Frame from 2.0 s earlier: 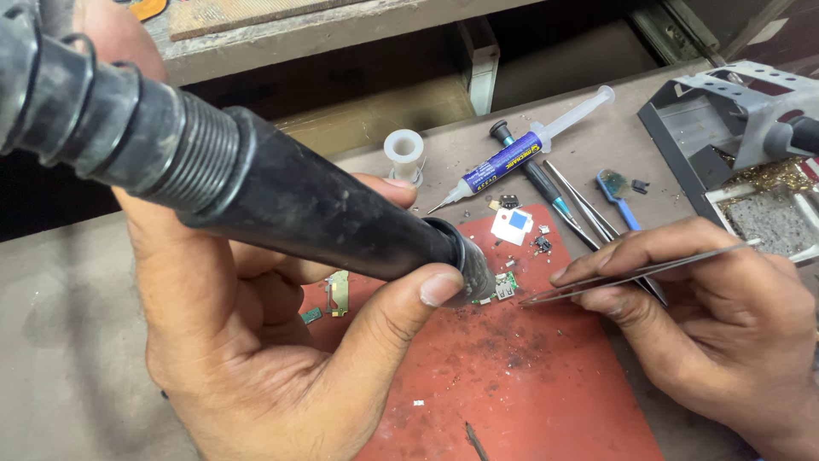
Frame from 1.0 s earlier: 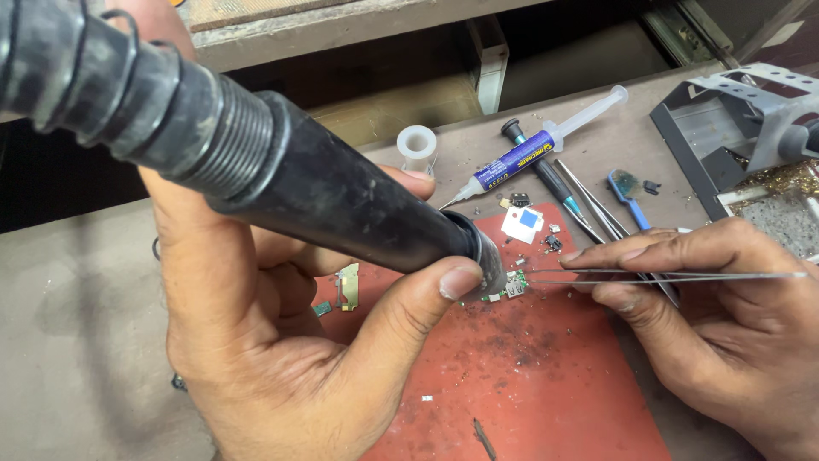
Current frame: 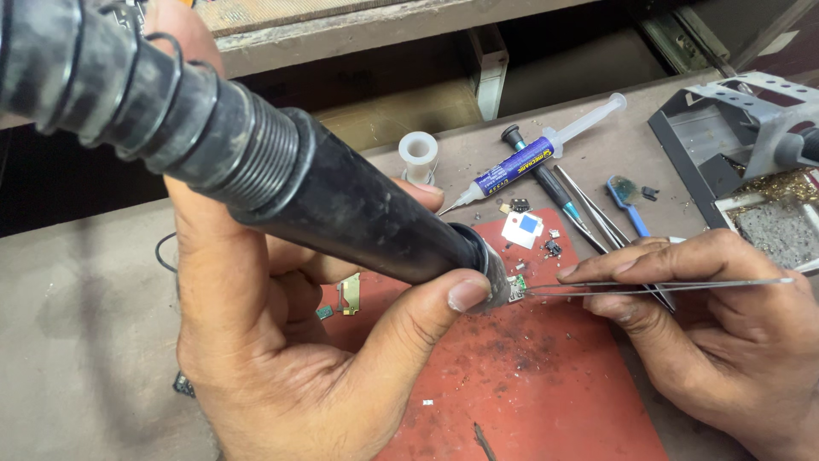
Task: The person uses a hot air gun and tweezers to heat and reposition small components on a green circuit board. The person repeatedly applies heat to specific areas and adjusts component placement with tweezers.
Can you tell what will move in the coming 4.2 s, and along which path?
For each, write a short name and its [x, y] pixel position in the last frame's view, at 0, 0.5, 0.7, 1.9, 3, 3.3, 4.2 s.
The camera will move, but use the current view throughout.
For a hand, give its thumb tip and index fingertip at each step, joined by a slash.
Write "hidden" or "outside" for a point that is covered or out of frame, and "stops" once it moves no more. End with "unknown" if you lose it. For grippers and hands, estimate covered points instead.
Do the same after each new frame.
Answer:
black hot air gun: [343, 205] [354, 200] [352, 200] [351, 199] [330, 206] [336, 209] [307, 223]
left hand: [474, 267]/[244, 96] [472, 269]/[257, 93] [473, 269]/[246, 93] [477, 267]/[260, 97] [467, 259]/[229, 105] [470, 265]/[240, 109] [454, 278]/[226, 140]

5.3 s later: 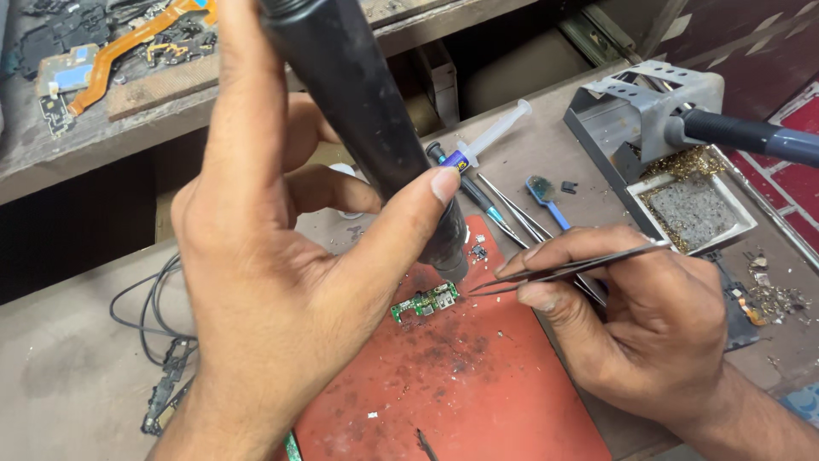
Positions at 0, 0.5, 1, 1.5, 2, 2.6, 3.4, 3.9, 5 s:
black hot air gun: [358, 92] [387, 90] [394, 94] [401, 98] [405, 98] [413, 95] [407, 93] stops
metal tweezers: [569, 269] [552, 275] [543, 284] [543, 285] [540, 289] [541, 293] [535, 299] stops
left hand: [433, 161]/outside [453, 172]/outside [454, 179]/outside [459, 191]/outside [461, 191]/outside [472, 186]/outside stops
right hand: [536, 287]/[545, 258] [516, 291]/[528, 260] [507, 299]/[519, 276] [507, 300]/[518, 278] [506, 307]/[516, 285] [507, 306]/[515, 285] [502, 309]/[514, 290] [500, 310]/[508, 293] [499, 313]/[508, 295]

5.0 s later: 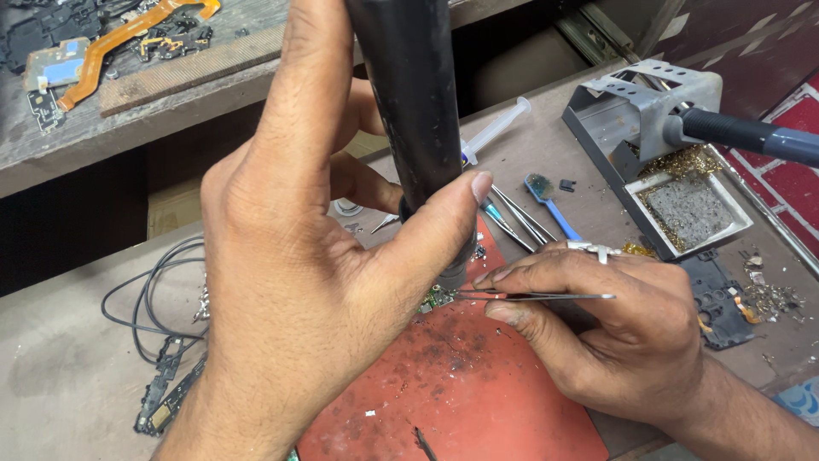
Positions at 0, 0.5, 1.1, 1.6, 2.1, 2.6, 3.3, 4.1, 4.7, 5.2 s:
black hot air gun: [409, 79] [396, 76] [315, 132] [298, 165] [297, 163] [293, 164] [285, 161] [290, 165] [259, 156] [343, 142]
metal tweezers: [535, 296] [574, 283] [564, 290] [552, 290] [546, 293] [544, 292] [545, 293] [546, 291] [565, 292] [639, 295]
left hand: [474, 175]/outside [461, 173]/outside [395, 198]/outside [388, 216]/[137, 49] [390, 214]/[142, 48] [389, 212]/[135, 48] [386, 214]/[124, 45] [390, 217]/[126, 53] [390, 206]/[90, 50] [443, 199]/[186, 27]
right hand: [502, 307]/[512, 289] [529, 287]/[545, 261] [522, 300]/[535, 268] [512, 302]/[531, 268] [502, 303]/[523, 272] [503, 304]/[517, 277] [502, 305]/[517, 276] [507, 302]/[517, 280] [520, 303]/[533, 274] [573, 286]/[597, 265]

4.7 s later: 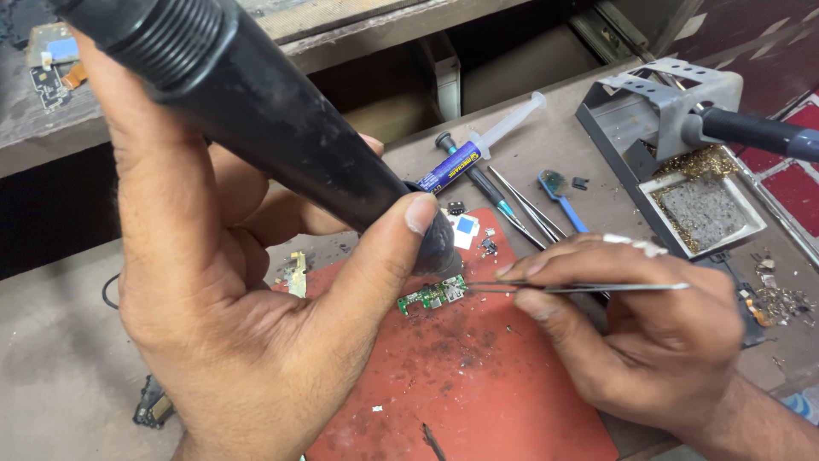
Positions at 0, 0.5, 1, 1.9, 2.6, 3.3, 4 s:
black hot air gun: [284, 134] [368, 123] [392, 108] [416, 104] [409, 102] stops
metal tweezers: [578, 287] [655, 291] [647, 296] [643, 295] [640, 297] [638, 299] [614, 305]
left hand: [414, 190]/[117, 18] [467, 185]/outside [469, 172]/outside [493, 146]/outside [487, 168]/outside [487, 178]/outside [488, 175]/outside
right hand: [532, 296]/[547, 268] [588, 280]/[613, 259] [579, 287]/[602, 258] [576, 288]/[596, 261] [572, 290]/[591, 263] [573, 292]/[592, 265] [556, 295]/[574, 273]

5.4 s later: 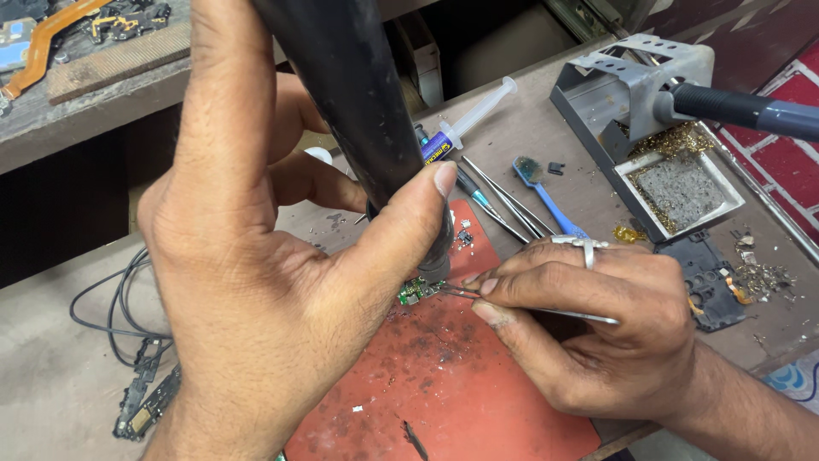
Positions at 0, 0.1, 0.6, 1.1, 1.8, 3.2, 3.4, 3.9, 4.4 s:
black hot air gun: [348, 85] [348, 81] [349, 87] [307, 79] [61, 186] [56, 277] stops
left hand: [434, 152]/outside [414, 176]/outside [424, 164]/outside [406, 143]/outside [219, 205]/outside [213, 254]/outside [206, 254]/outside stops

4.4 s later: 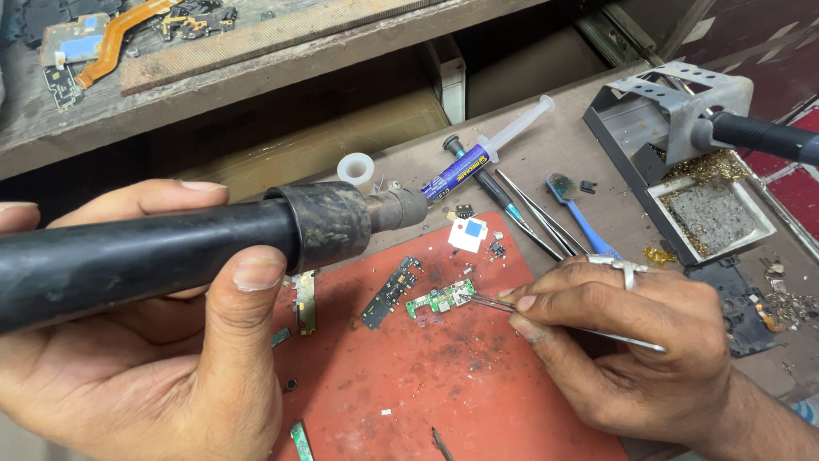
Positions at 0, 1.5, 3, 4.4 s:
black hot air gun: [132, 262] [138, 254] [159, 231] [155, 248]
left hand: [265, 252]/[34, 223] [268, 251]/[34, 223] [235, 234]/[0, 201] [278, 249]/[60, 225]

